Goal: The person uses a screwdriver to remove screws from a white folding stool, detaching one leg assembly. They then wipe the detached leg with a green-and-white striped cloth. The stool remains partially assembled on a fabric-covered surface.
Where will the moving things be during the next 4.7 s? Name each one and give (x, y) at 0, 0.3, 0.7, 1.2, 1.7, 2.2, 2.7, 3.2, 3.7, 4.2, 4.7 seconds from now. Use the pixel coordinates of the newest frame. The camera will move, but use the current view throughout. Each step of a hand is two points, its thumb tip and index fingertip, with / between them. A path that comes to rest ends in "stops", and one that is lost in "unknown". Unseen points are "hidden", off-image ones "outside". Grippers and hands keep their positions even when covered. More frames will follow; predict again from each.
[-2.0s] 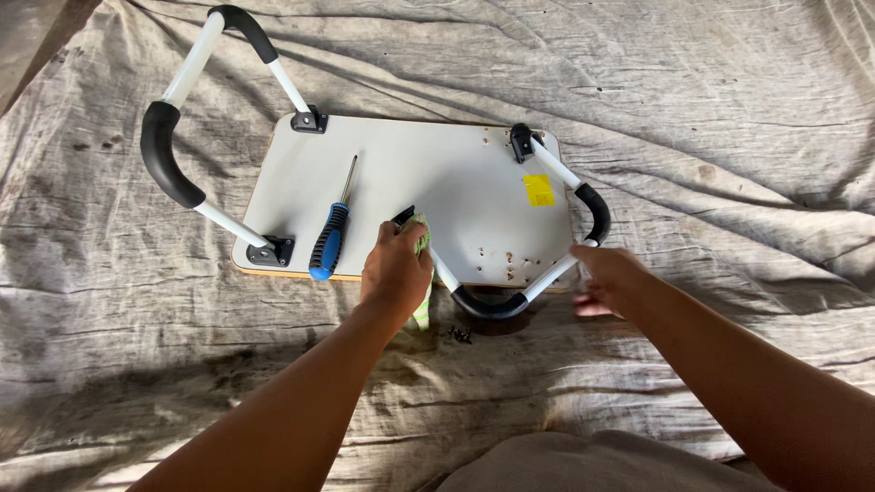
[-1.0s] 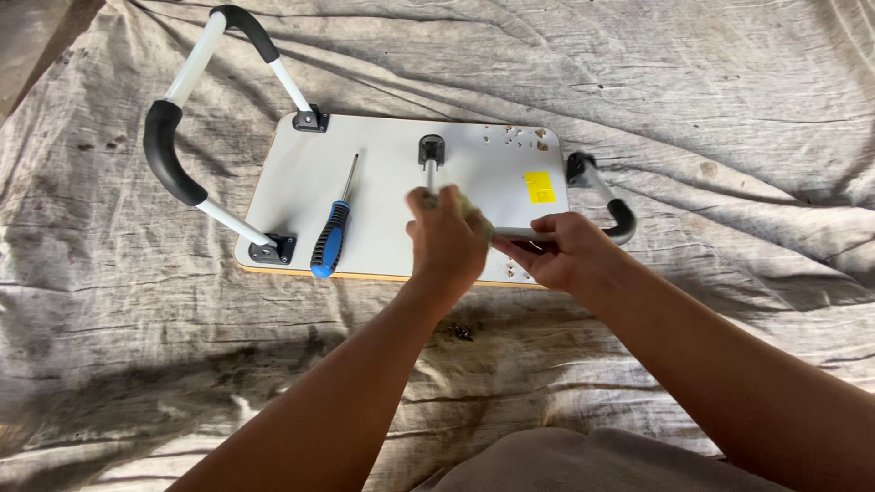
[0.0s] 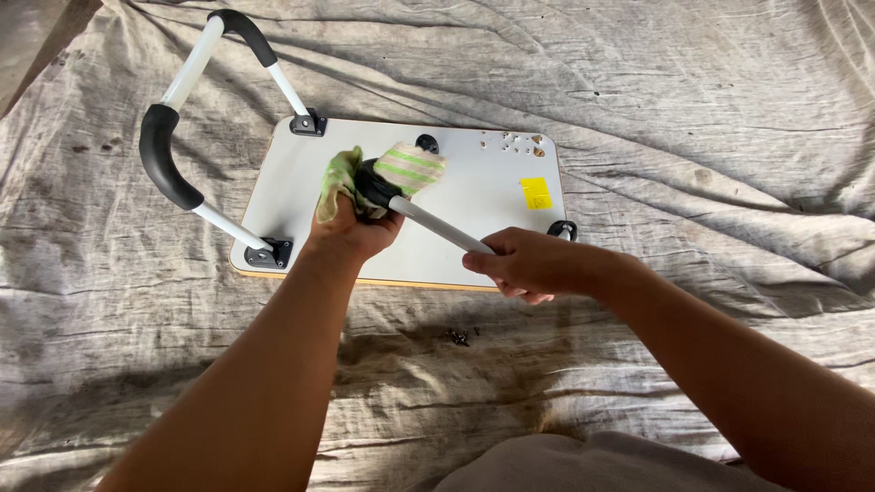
white U-shaped stool leg with black corners: (462, 241) (471, 234) (471, 234) (429, 223) (412, 209) (395, 219) (384, 215) (395, 233) (404, 217) (416, 207) (419, 200)
green-and-white striped cloth: (379, 175) (382, 203) (434, 197) (400, 209) (444, 239) (422, 249) (505, 192) (472, 231) (506, 250) (526, 247) (479, 252)
left hand: (349, 166)/(367, 165) (375, 173)/(379, 185) (443, 191)/(425, 192) (380, 172)/(392, 175) (450, 217)/(434, 229) (425, 217)/(403, 232) (511, 192)/(499, 173) (489, 250)/(473, 224) (497, 276)/(494, 240) (518, 282)/(515, 232) (475, 258)/(469, 254)
right hand: (467, 262)/(488, 284) (493, 259)/(512, 268) (485, 255)/(506, 267) (477, 267)/(508, 264) (477, 264)/(499, 262) (562, 186)/(557, 195) (541, 181)/(540, 192) (561, 173)/(540, 198) (554, 213)/(544, 228) (532, 221)/(537, 240) (519, 227)/(531, 243)

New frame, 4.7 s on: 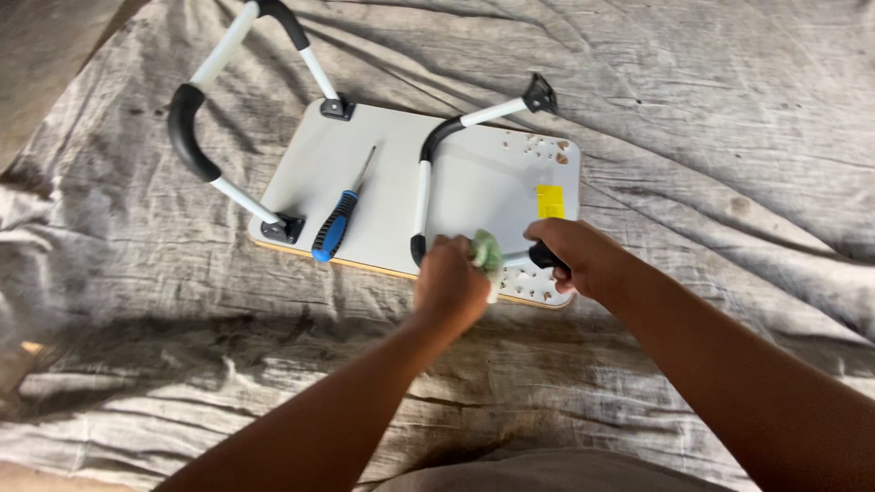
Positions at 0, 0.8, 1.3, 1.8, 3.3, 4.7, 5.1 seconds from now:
white U-shaped stool leg with black corners: (422, 200) (398, 219) (396, 230) (413, 188) (490, 167) (486, 149) (482, 133)
green-and-white striped cloth: (485, 257) (430, 260) (381, 258) (426, 187) (358, 175) (446, 110) (398, 150)
left hand: (481, 263)/(474, 258) (427, 278)/(423, 253) (357, 231)/(354, 241) (420, 170)/(409, 188) (351, 142)/(342, 147) (466, 110)/(443, 107) (375, 100)/(377, 109)
right hand: (529, 227)/(542, 244) (532, 242)/(546, 248) (419, 316)/(429, 287) (420, 253)/(457, 276) (513, 183)/(533, 211) (494, 177)/(520, 184) (502, 168)/(520, 178)

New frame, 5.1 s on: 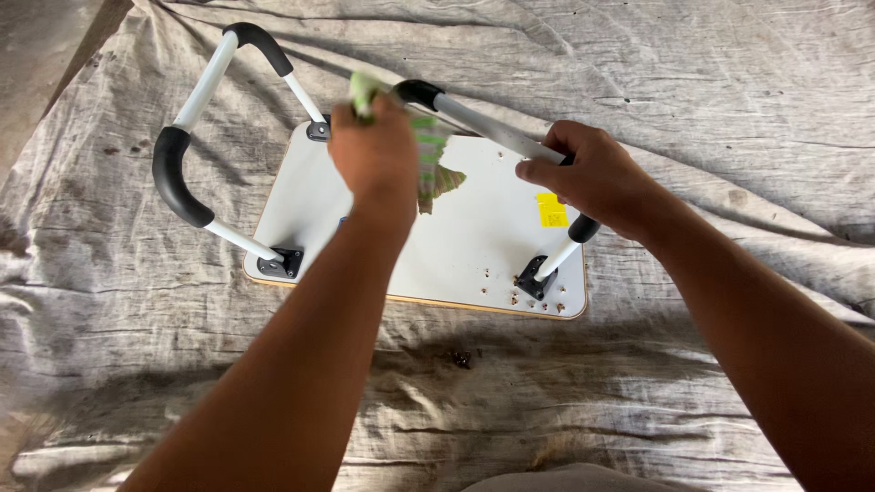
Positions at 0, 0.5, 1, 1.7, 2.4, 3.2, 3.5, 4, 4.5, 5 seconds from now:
white U-shaped stool leg with black corners: (499, 133) (510, 88) (570, 192) (563, 228) (525, 234) (574, 205) (597, 176) (627, 85) (603, 151) (558, 179)
green-and-white striped cloth: (417, 148) (506, 143) (459, 132) (418, 212) (387, 228) (395, 248) (423, 113) (473, 115) (426, 219) (401, 257)
left hand: (396, 99)/(399, 107) (523, 110)/(519, 114) (478, 152)/(451, 120) (412, 141)/(426, 160) (372, 192)/(368, 196) (384, 194)/(374, 219) (386, 44)/(370, 36) (441, 43)/(446, 69) (408, 163)/(419, 179) (383, 217)/(393, 220)
right hand: (516, 167)/(536, 178) (548, 119)/(539, 129) (640, 141)/(645, 154) (614, 172)/(620, 193) (614, 158)/(573, 195) (648, 87)/(611, 145) (615, 22)/(602, 104) (525, 19)/(558, 83) (460, 151)/(518, 184) (403, 222)/(480, 226)

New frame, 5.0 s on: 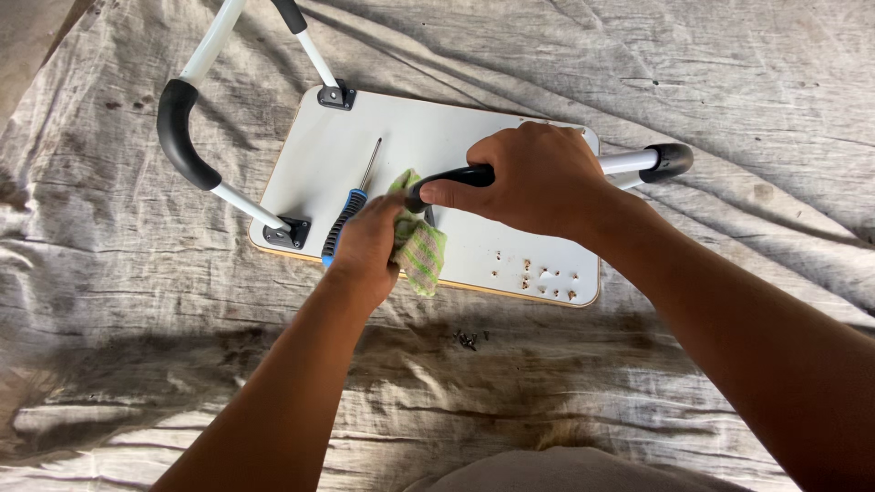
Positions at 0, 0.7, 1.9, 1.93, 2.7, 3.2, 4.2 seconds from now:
white U-shaped stool leg with black corners: (588, 165) (587, 262) (550, 292) (550, 291) (631, 241) (638, 193) (593, 226)
green-and-white striped cloth: (417, 239) (412, 257) (400, 271) (405, 268) (440, 175) (424, 227) (413, 161)
left hand: (400, 198)/(409, 201) (441, 212)/(432, 217) (419, 214)/(417, 241) (423, 211)/(423, 238) (455, 173)/(426, 181) (433, 176)/(428, 183) (350, 110)/(391, 109)
right hand: (426, 204)/(505, 211) (460, 315)/(518, 302) (524, 308)/(511, 304) (526, 309)/(508, 300) (486, 268)/(516, 268) (521, 198)/(537, 221) (575, 96)/(549, 157)

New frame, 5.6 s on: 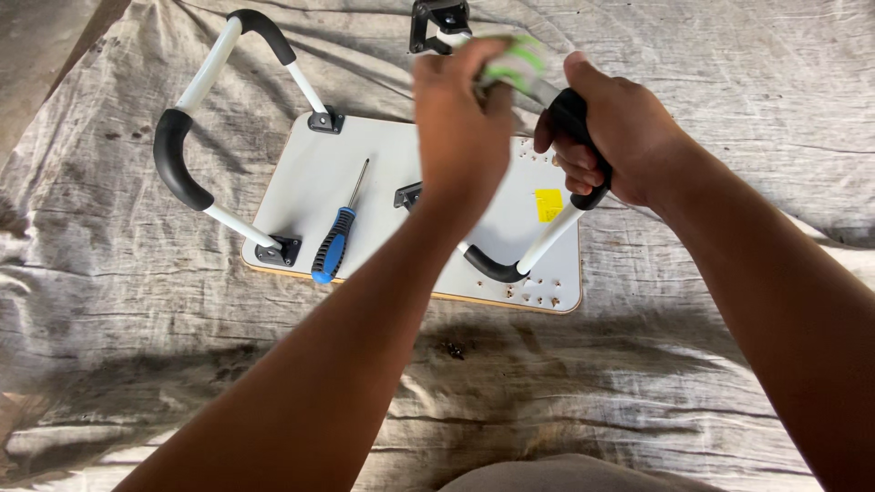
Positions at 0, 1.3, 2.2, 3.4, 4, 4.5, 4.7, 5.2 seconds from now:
white U-shaped stool leg with black corners: (551, 235) (507, 216) (462, 225) (523, 216) (571, 225) (573, 235) (555, 214) (553, 208)
green-and-white striped cloth: (511, 68) (567, 166) (527, 239) (445, 273) (480, 221) (457, 256) (447, 263) (449, 310)
left hand: (501, 88)/(505, 44) (572, 171)/(555, 171) (509, 226)/(513, 196) (433, 226)/(456, 238) (470, 195)/(452, 191) (466, 232)/(438, 220) (443, 219)/(418, 215) (487, 260)/(466, 258)
right hand: (579, 53)/(553, 144) (595, 95)/(568, 109) (547, 168)/(526, 174) (696, 117)/(627, 138) (708, 152)/(649, 188) (688, 136)/(637, 180) (661, 116)/(608, 160) (571, 117)/(584, 164)

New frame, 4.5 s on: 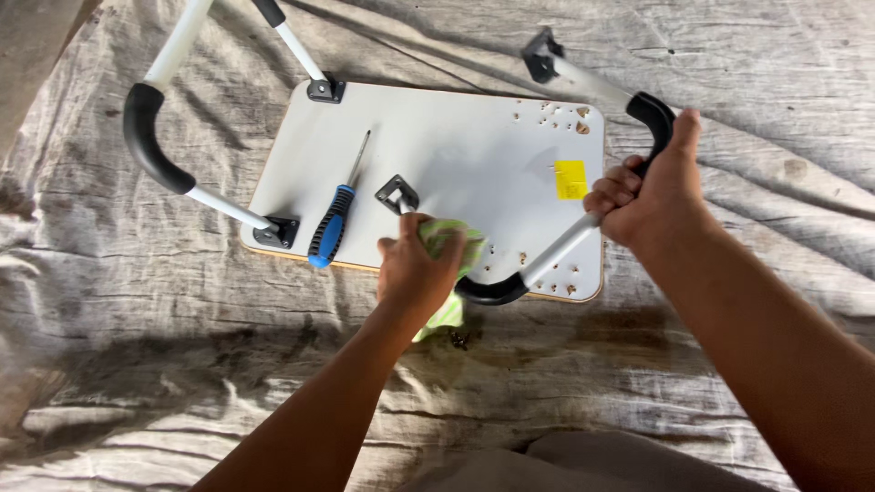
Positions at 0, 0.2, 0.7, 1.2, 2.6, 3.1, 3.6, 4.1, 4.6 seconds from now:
white U-shaped stool leg with black corners: (574, 235) (553, 214) (551, 208) (556, 180) (553, 213) (516, 221) (561, 202) (533, 226) (531, 214)
green-and-white striped cloth: (448, 262) (438, 271) (443, 321) (406, 238) (460, 245) (451, 267) (391, 235) (426, 247) (411, 227)
left hand: (457, 236)/(427, 223) (431, 224)/(405, 219) (481, 266)/(459, 262) (382, 213)/(389, 204) (439, 262)/(428, 248) (434, 238)/(442, 266) (372, 232)/(374, 237) (406, 221)/(423, 230) (372, 200)/(404, 199)
right hand: (704, 118)/(646, 170) (673, 98)/(611, 151) (568, 106)/(584, 160) (618, 132)/(614, 156) (609, 148)/(594, 182) (559, 141)/(556, 191) (626, 159)/(612, 180) (595, 166)/(578, 203) (569, 184)/(580, 190)

